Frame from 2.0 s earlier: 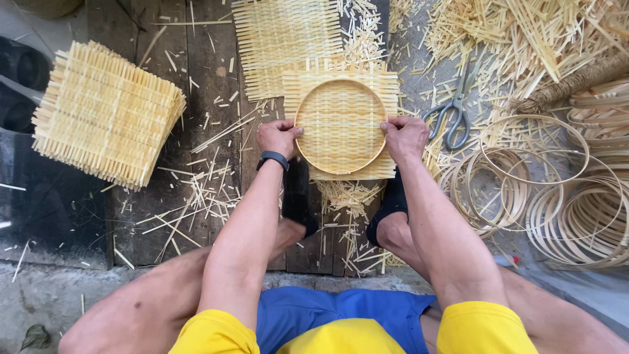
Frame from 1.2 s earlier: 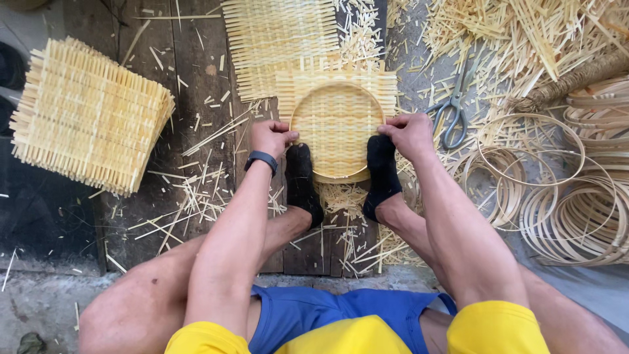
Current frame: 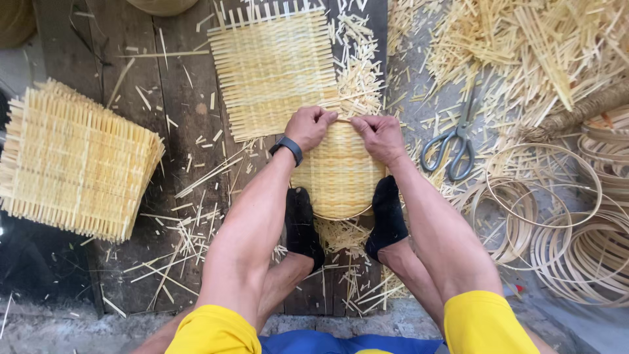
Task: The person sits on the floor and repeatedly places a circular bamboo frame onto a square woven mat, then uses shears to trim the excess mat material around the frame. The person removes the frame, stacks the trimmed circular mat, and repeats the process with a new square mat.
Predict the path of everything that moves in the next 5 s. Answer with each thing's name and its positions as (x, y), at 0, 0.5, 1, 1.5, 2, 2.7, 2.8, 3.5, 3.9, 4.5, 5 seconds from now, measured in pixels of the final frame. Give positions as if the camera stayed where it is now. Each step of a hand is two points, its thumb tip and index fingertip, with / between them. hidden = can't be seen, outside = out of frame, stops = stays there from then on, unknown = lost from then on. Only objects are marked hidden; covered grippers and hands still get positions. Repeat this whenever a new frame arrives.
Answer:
woven bamboo mat: (339, 169) (337, 168) (335, 175) (334, 171) (380, 175) (351, 180) (355, 175) (344, 174) (345, 175) (357, 176) (359, 175)
thin bamboo hoop: (339, 169) (337, 169) (335, 176) (334, 173) (381, 176) (352, 185) (356, 177) (344, 177) (347, 177) (357, 179) (359, 178)
round wooden mold with handle: hidden hidden hidden hidden (381, 171) (353, 181) (356, 175) (345, 174) (348, 174) (357, 178) (359, 178)
large metal shears: (459, 132) (459, 132) (459, 132) (459, 132) (459, 132) (449, 155) (454, 162) (432, 195) (404, 176) (414, 168) (406, 157)
left hand: (334, 113)/(329, 121) (334, 116)/(321, 128) (287, 147)/(283, 158) (296, 154)/(286, 155) (374, 210)/(389, 192) (361, 202)/(371, 160) (363, 199)/(371, 162) (368, 186)/(345, 146) (381, 183)/(339, 152) (380, 196)/(362, 153) (369, 207)/(372, 160)
right hand: (353, 123)/(351, 122) (369, 125)/(365, 140) (293, 140)/(315, 130) (357, 100)/(362, 103) (478, 187)/(480, 184) (430, 176)/(435, 175) (432, 179)/(438, 178) (415, 207)/(430, 208) (411, 195)/(430, 191) (422, 177)/(438, 172) (421, 173)/(439, 164)

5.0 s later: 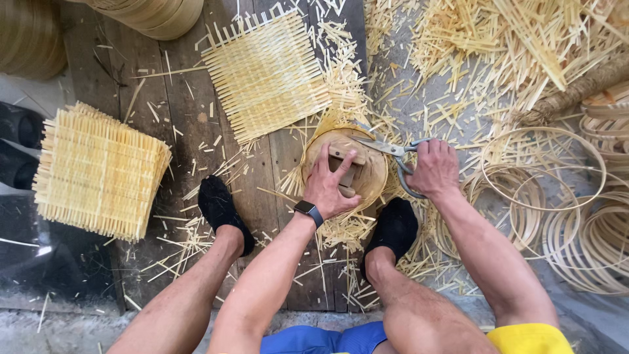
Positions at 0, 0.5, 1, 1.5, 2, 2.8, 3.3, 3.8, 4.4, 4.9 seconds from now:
woven bamboo mat: (344, 167) (342, 175) (342, 178) (338, 176) (333, 177) (332, 174) (337, 175) (337, 176) (334, 180) (338, 182)
thin bamboo hoop: (344, 170) (342, 175) (342, 178) (338, 176) (333, 177) (332, 174) (337, 175) (337, 176) (334, 180) (338, 182)
round wooden mold with handle: (344, 170) (342, 175) (342, 178) (338, 177) (333, 179) (333, 175) (338, 176) (337, 178) stops
large metal shears: (397, 150) (401, 157) (398, 156) (393, 171) (414, 161) (397, 173) (397, 161) (388, 157) (395, 159) (385, 155)
left hand: (356, 199)/(355, 152) (346, 191)/(343, 147) (340, 195)/(358, 157) (361, 193)/(325, 149) (333, 205)/(342, 155) (348, 195)/(325, 150) (346, 202)/(334, 151) (335, 206)/(344, 153) (343, 205)/(336, 152) (334, 209)/(348, 159)
right hand: (414, 166)/(432, 156) (418, 159)/(428, 158) (406, 166)/(423, 155) (395, 176)/(407, 167) (402, 175)/(401, 181) (396, 191)/(422, 176) (406, 172)/(425, 165) (408, 168)/(420, 161) (404, 168)/(421, 161) (405, 167)/(419, 156)

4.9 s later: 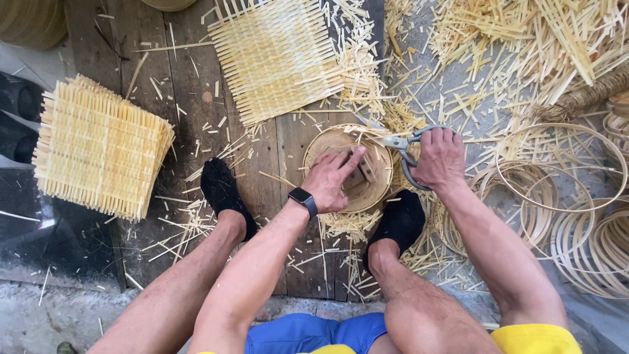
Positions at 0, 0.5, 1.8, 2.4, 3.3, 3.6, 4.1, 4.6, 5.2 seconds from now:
woven bamboo mat: (348, 168) (342, 166) (346, 170) (355, 180) (352, 177) (348, 174) (349, 172) (367, 146) (380, 147)
thin bamboo hoop: (348, 168) (342, 166) (346, 170) (355, 180) (352, 177) (348, 174) (349, 172) (367, 147) (379, 149)
round wooden mold with handle: (348, 168) (342, 167) (346, 174) (354, 183) (350, 176) (346, 174) (347, 174) (380, 158) (379, 165)
large metal shears: (400, 143) (408, 148) (448, 123) stops
left hand: (342, 196)/(361, 144) (368, 179)/(346, 143) (341, 145)/(328, 125) (351, 140)/(346, 137) (314, 166)/(307, 162) (319, 192)/(317, 185) (328, 199)/(329, 197) (358, 164)/(351, 150) (364, 159)/(360, 143)
right hand: (419, 155)/(435, 145) (411, 163)/(430, 151) (429, 154)/(465, 141) (386, 159)/(392, 162) (392, 171)/(390, 170) (383, 185)/(382, 186) (382, 183)/(381, 184) (374, 173)/(380, 152) (395, 167)/(377, 154)

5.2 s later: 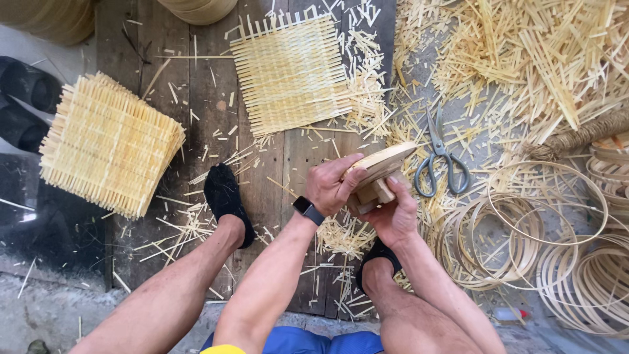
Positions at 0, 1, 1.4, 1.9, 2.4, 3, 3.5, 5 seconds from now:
woven bamboo mat: (379, 160) (353, 175) outside outside stops
thin bamboo hoop: (379, 160) (353, 175) outside hidden hidden hidden hidden hidden
round wooden mold with handle: (378, 175) (431, 199) (441, 199) (422, 195) (358, 177) (337, 189) hidden hidden
woven bamboo mat: (291, 75) (291, 75) (291, 75) (291, 75) (287, 80) (346, 116) (342, 163) (345, 156)
thin bamboo hoop: (547, 203) (547, 203) (547, 203) (547, 203) (547, 203) (547, 203) (547, 203) (467, 199)
left hand: (364, 170)/(361, 157) (311, 199)/(322, 194) outside (267, 71)/(251, 37) (280, 140)/(280, 117) (292, 175)/(314, 164) (296, 172)/(270, 154) (433, 210)/(445, 178)
right hand: (392, 180)/(375, 169) (463, 210)/(439, 189) (475, 210)/(455, 189) (457, 211)/(439, 192) (395, 178)/(382, 173) (391, 179)/(375, 179) (378, 179)/(381, 171) (527, 235)/(521, 220)

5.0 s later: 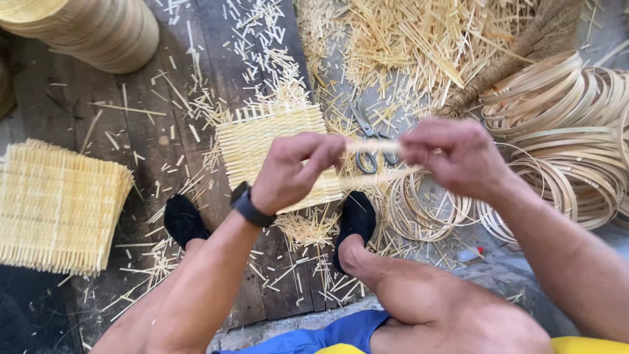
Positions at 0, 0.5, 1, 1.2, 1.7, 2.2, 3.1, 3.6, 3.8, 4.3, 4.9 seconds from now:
thin bamboo hoop: (378, 162) (313, 137) (303, 141) (303, 164) (290, 148) (286, 163) (289, 166) (288, 169) (296, 173) (300, 171) (303, 175)
left hand: (331, 149)/(334, 126) (226, 123)/(231, 145) (223, 130)/(228, 149) (234, 129)/(231, 150) (226, 148)/(231, 147) (242, 173)/(236, 163) (244, 174)/(238, 171) (246, 170)/(237, 167) (273, 135)/(269, 125) (275, 131)/(274, 129) (276, 129)/(276, 129)
right hand: (404, 155)/(399, 147) (361, 96)/(360, 129) (347, 107)/(344, 136) (337, 116)/(350, 142) (323, 139)/(326, 130) (316, 152)/(319, 146) (319, 157)/(323, 150) (309, 159)/(317, 144) (287, 212)/(265, 170) (289, 208)/(268, 175) (271, 211)/(265, 174)

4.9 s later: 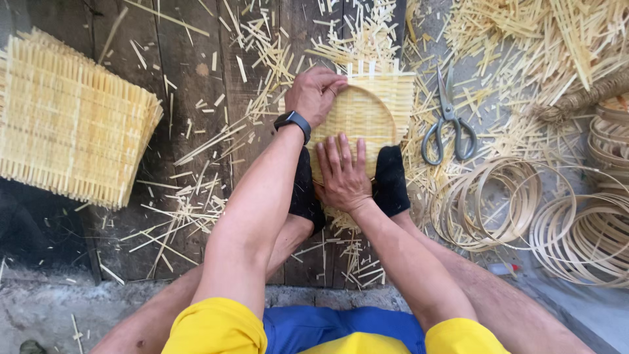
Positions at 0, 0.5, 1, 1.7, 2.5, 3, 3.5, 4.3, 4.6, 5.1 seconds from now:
round wooden mold with handle: hidden hidden hidden hidden hidden (363, 152) (361, 169) (366, 166) (362, 167) (354, 167)
large metal shears: (447, 115) (447, 115) (447, 115) (447, 115) (447, 115) (447, 115) (447, 115) (449, 132) (448, 141) (399, 185)
woven bamboo mat: (350, 128) (347, 142) (337, 137) (342, 150) (356, 155) (362, 162) (362, 171) (365, 170) (364, 168) (356, 168)
thin bamboo hoop: (350, 135) (346, 143) (337, 140) (342, 151) (355, 153) (359, 159) (360, 169) (364, 169) (362, 167) (354, 167)
left hand: (345, 80)/(343, 77) (343, 86)/(340, 92) (341, 83)/(328, 98) (300, 96)/(292, 102) (368, 123)/(349, 95) (359, 195)/(370, 188) (288, 158)/(274, 153) (397, 183)/(347, 141) (375, 194)/(361, 134) (368, 189)/(358, 136)
right hand: (315, 179)/(320, 137) (366, 94)/(364, 87) (372, 89)/(371, 112) (314, 93)/(335, 95) (431, 188)/(424, 163) (520, 183)/(518, 162) (333, 196)/(326, 151) (441, 149)/(468, 138) (439, 161)/(444, 154) (388, 205)/(393, 207)

